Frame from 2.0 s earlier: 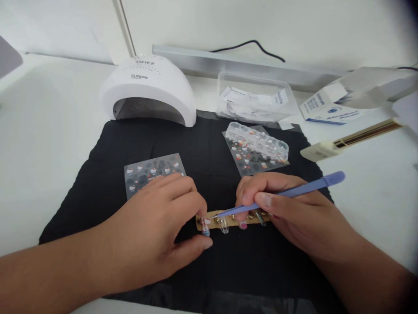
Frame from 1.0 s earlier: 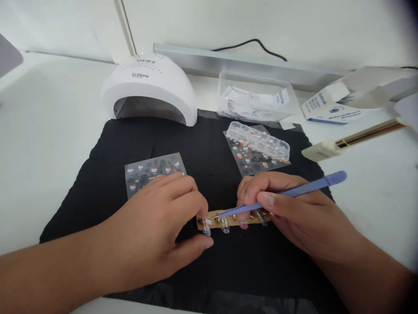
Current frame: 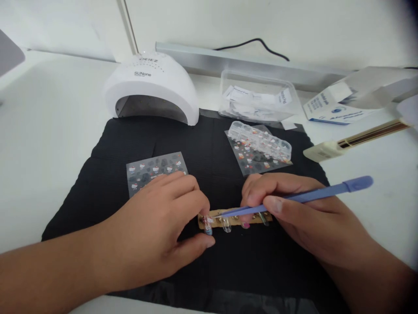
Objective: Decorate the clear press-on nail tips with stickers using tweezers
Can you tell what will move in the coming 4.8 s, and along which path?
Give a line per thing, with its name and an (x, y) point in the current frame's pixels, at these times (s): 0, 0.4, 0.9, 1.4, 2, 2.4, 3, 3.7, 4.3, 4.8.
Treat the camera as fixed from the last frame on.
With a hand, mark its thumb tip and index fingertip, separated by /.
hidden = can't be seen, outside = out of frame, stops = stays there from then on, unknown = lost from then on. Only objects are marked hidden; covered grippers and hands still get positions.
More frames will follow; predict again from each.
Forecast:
left hand: (203, 227)/(204, 223) (203, 227)/(203, 222) (203, 227)/(204, 222) (203, 227)/(203, 224) (205, 226)/(205, 222) (204, 225)/(204, 222) (205, 225)/(204, 221) (205, 227)/(203, 222) (201, 232)/(203, 233) (189, 221)/(192, 240)

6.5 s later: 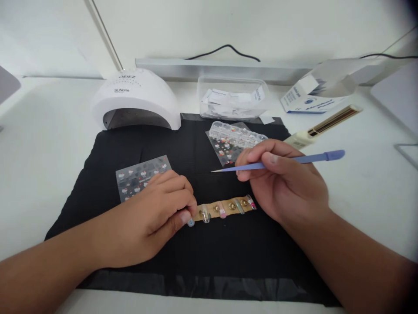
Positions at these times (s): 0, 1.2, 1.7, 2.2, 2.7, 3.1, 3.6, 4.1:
purple tweezers: (278, 162) (290, 162) (289, 160) (290, 160) (289, 161) stops
left hand: (186, 210)/(194, 224) (189, 206)/(188, 223) (190, 204)/(187, 218) (172, 188)/(183, 189) (175, 199)/(183, 205) (193, 233)/(182, 215) (186, 222)/(185, 216) (182, 217)/(183, 219)
right hand: (258, 149)/(252, 159) (266, 145)/(260, 155) (263, 146)/(259, 154) (266, 144)/(263, 151) (267, 144)/(259, 152) stops

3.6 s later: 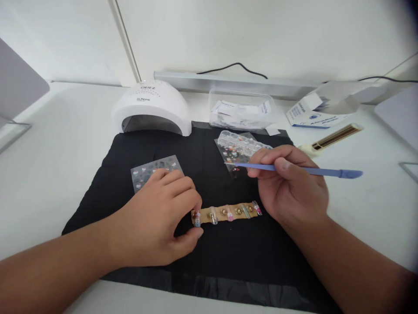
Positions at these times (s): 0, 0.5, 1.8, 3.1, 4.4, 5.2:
purple tweezers: (294, 169) (293, 169) (297, 169) (290, 170) (346, 267) hidden
clear nail sticker sheet: (154, 171) (154, 171) (164, 186) (161, 183) (203, 212) (223, 204)
left hand: (195, 223)/(195, 216) (191, 218)/(191, 220) (167, 186)/(167, 155) (159, 170)/(167, 143) (194, 182)/(184, 176) (194, 197)/(194, 162)
right hand: (273, 156)/(266, 161) (273, 155)/(267, 161) (272, 154)/(267, 160) (266, 158)/(261, 162) (287, 247)/(280, 259) (345, 237)/(325, 237)

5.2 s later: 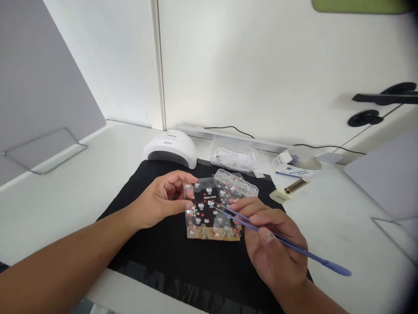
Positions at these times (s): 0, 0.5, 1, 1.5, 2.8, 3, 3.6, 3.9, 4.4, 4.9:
purple tweezers: (280, 238) (278, 239) (281, 236) (275, 236) (277, 234) (278, 234) (279, 235) (280, 235) (285, 231) (274, 237)
clear nail sticker sheet: (209, 208) (215, 217) (216, 211) (214, 210) (218, 211) (218, 210) (218, 210) (215, 207) (216, 220) (219, 234)
left hand: (194, 206)/(196, 185) (199, 216)/(200, 196) (199, 216)/(199, 192) (198, 211)/(201, 194) (201, 214)/(204, 189) (200, 213)/(201, 185) (199, 208)/(201, 192) (200, 204)/(200, 193) (201, 215)/(206, 207) (203, 229)/(211, 219)
right hand: (262, 227)/(252, 225) (261, 231)/(251, 228) (264, 225)/(255, 222) (260, 227)/(250, 223) (260, 226)/(251, 223) (262, 225)/(253, 222) (262, 226)/(253, 223) (263, 227)/(253, 222) (269, 227)/(257, 223) (260, 237)/(247, 233)

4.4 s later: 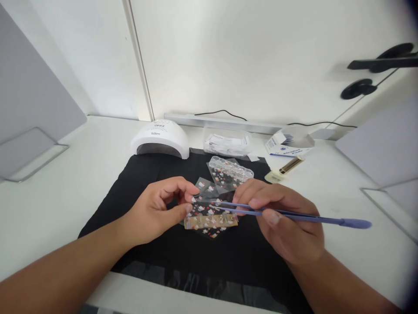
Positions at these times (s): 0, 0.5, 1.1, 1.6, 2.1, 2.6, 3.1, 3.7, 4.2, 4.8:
purple tweezers: (282, 215) (271, 222) (283, 232) (288, 238) (291, 243) (288, 242) (288, 243) (290, 244) stops
clear nail sticker sheet: (210, 209) (214, 224) (214, 224) (213, 225) (213, 225) (213, 227) (211, 227) (211, 229) stops
left hand: (194, 207)/(199, 198) (197, 221)/(205, 210) (199, 215)/(207, 209) (201, 216)/(207, 212) (203, 216)/(206, 217) (203, 216)/(206, 218) (202, 220)/(206, 223) stops
right hand: (265, 212)/(252, 210) (256, 224)/(242, 221) (264, 231)/(248, 223) (260, 234)/(245, 228) (260, 239)/(245, 236) (261, 238)/(246, 236) (262, 243)/(245, 240) (262, 243)/(245, 241) (262, 245)/(246, 243) (260, 247)/(245, 243)

